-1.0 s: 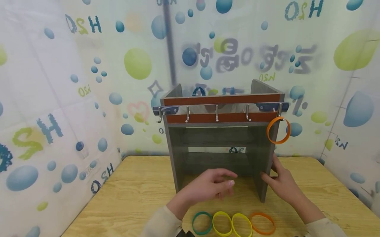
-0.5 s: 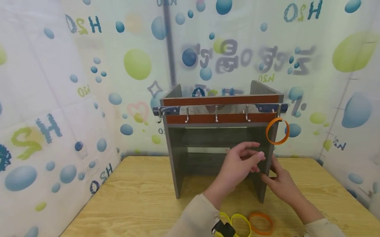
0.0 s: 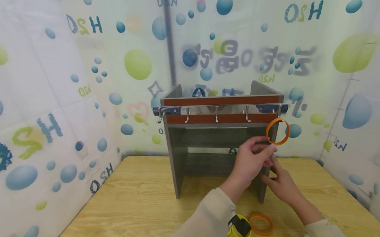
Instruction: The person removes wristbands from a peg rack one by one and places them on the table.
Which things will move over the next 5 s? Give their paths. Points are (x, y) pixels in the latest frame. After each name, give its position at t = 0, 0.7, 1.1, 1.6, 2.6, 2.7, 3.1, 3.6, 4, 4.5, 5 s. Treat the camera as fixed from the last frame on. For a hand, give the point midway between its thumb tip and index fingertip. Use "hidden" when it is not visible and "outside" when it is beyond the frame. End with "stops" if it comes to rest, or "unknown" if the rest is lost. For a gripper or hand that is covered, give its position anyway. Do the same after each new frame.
orange wristband: (278, 132) (284, 130) (287, 124) (286, 126) (228, 148) (221, 151) (201, 176) (185, 198) (174, 200) (177, 220) (180, 222)
left hand: (270, 143) (274, 137) (277, 132) (274, 134) (219, 154) (213, 158) (191, 178) (176, 195) (169, 204) (168, 216) (171, 219)

